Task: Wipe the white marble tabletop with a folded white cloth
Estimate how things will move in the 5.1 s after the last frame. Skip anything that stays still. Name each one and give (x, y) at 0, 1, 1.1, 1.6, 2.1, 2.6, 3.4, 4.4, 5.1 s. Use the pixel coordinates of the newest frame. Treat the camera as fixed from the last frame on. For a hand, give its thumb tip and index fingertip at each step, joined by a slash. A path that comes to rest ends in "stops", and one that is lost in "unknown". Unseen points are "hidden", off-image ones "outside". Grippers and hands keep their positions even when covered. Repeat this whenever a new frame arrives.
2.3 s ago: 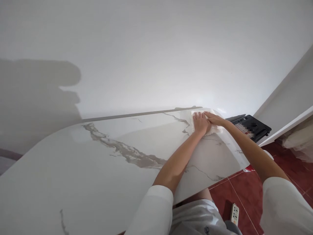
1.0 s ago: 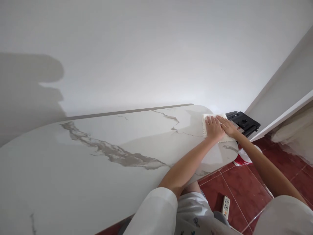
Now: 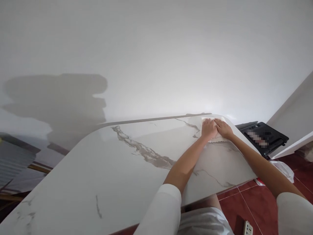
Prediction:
folded white cloth: (214, 129) (211, 132) (216, 137) (226, 164) (207, 136) (191, 122) (200, 156) (177, 128) (162, 137)
left hand: (214, 125)/(214, 121) (213, 128)/(210, 122) (218, 132)/(214, 126) (229, 161)/(222, 147) (205, 133)/(206, 128) (190, 119)/(192, 116) (197, 150)/(196, 139) (173, 125)/(176, 124) (159, 133)/(162, 128)
right hand: (216, 124)/(213, 120) (213, 127)/(209, 122) (218, 131)/(213, 125) (227, 157)/(221, 146) (209, 132)/(205, 126) (193, 118)/(191, 114) (200, 148)/(196, 138) (177, 126)/(177, 120) (162, 134)/(162, 126)

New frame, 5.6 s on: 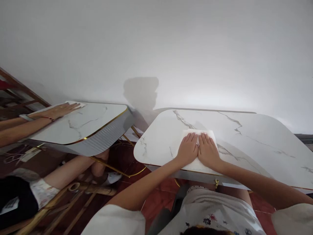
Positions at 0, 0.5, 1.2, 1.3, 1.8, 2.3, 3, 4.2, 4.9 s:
folded white cloth: (199, 150) (184, 136) (193, 116) (193, 115) (184, 116) (181, 129) (160, 147) (169, 115) (154, 136)
left hand: (196, 144)/(198, 135) (180, 132)/(183, 126) (192, 113)/(194, 111) (191, 111)/(194, 110) (181, 112)/(185, 110) (177, 126)/(182, 122) (157, 140)/(161, 134) (165, 112)/(169, 109) (150, 132)/(155, 126)
right hand: (199, 145)/(199, 136) (183, 133)/(183, 126) (194, 114)/(194, 110) (193, 112)/(194, 109) (183, 113)/(185, 109) (179, 128)/(181, 121) (157, 145)/(163, 134) (167, 112)/(170, 108) (150, 132)/(155, 125)

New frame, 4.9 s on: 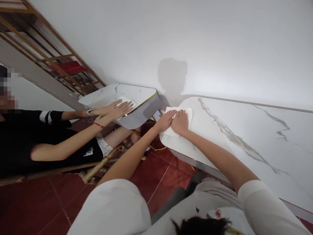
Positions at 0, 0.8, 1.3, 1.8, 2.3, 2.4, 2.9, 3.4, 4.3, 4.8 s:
folded white cloth: (177, 121) (192, 127) (194, 108) (202, 101) (207, 110) (206, 113) (184, 136) (208, 131) (217, 102) (225, 112)
left hand: (174, 117)/(178, 112) (188, 120)/(192, 116) (190, 104)/(194, 101) (199, 97)/(203, 95) (204, 105)/(209, 102) (203, 108)/(207, 105) (184, 129)/(188, 123) (205, 125)/(209, 119) (216, 99)/(218, 97) (224, 107)/(227, 106)
right hand: (174, 117)/(179, 111) (190, 123)/(192, 116) (193, 104)/(193, 102) (202, 98)/(202, 95) (206, 107)/(208, 102) (204, 110)/(206, 105) (186, 131)/(189, 123) (209, 127)/(208, 119) (219, 99)/(217, 96) (227, 108)/(226, 104)

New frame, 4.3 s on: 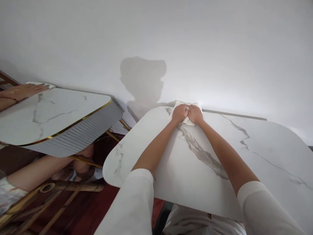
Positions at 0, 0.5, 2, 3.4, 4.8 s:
folded white cloth: (188, 113) (196, 124) (198, 123) (216, 136) (226, 132)
left hand: (186, 109)/(189, 108) (194, 119)/(197, 118) (198, 119)/(201, 118) (216, 132)/(218, 128) (227, 128)/(229, 124)
right hand: (189, 110)/(188, 106) (197, 121)/(197, 115) (202, 120)/(199, 114) (220, 134)/(217, 126) (230, 128)/(225, 120)

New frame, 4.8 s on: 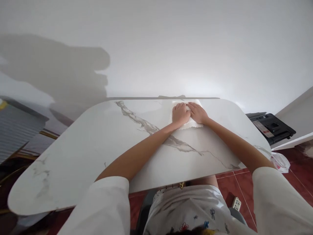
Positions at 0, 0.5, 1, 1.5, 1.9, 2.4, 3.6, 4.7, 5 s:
folded white cloth: (188, 114) (185, 104) (197, 110) (199, 128) (200, 154) (217, 141) (206, 106) (227, 147) (236, 143)
left hand: (187, 110)/(189, 106) (187, 100)/(187, 98) (198, 106)/(199, 104) (199, 124)/(200, 117) (199, 149)/(200, 135) (218, 137)/(217, 126) (209, 102)/(208, 100) (233, 144)/(229, 131) (244, 140)/(239, 129)
right hand: (190, 111)/(186, 104) (189, 100)/(184, 96) (200, 106)/(197, 101) (202, 125)/(199, 116) (204, 150)/(200, 136) (222, 137)/(217, 126) (210, 103)/(206, 98) (234, 143)/(227, 131) (243, 140)/(236, 128)

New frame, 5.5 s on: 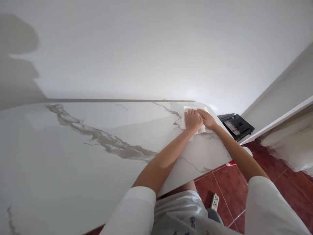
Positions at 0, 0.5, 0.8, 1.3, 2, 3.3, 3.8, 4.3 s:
folded white cloth: (196, 120) (191, 107) (196, 107) (207, 115) (221, 139) (189, 109) (189, 114) (206, 130)
left hand: (199, 116)/(197, 112) (194, 104)/(193, 102) (199, 104)/(197, 101) (211, 111)/(209, 108) (227, 135)/(222, 127) (192, 103)/(192, 103) (191, 108)/(190, 107) (207, 124)/(205, 121)
right hand: (200, 117)/(195, 111) (195, 105)/(191, 101) (200, 104)/(195, 100) (211, 112)/(207, 106) (226, 134)/(219, 127) (194, 103)/(190, 102) (191, 107)/(187, 104) (207, 123)/(202, 118)

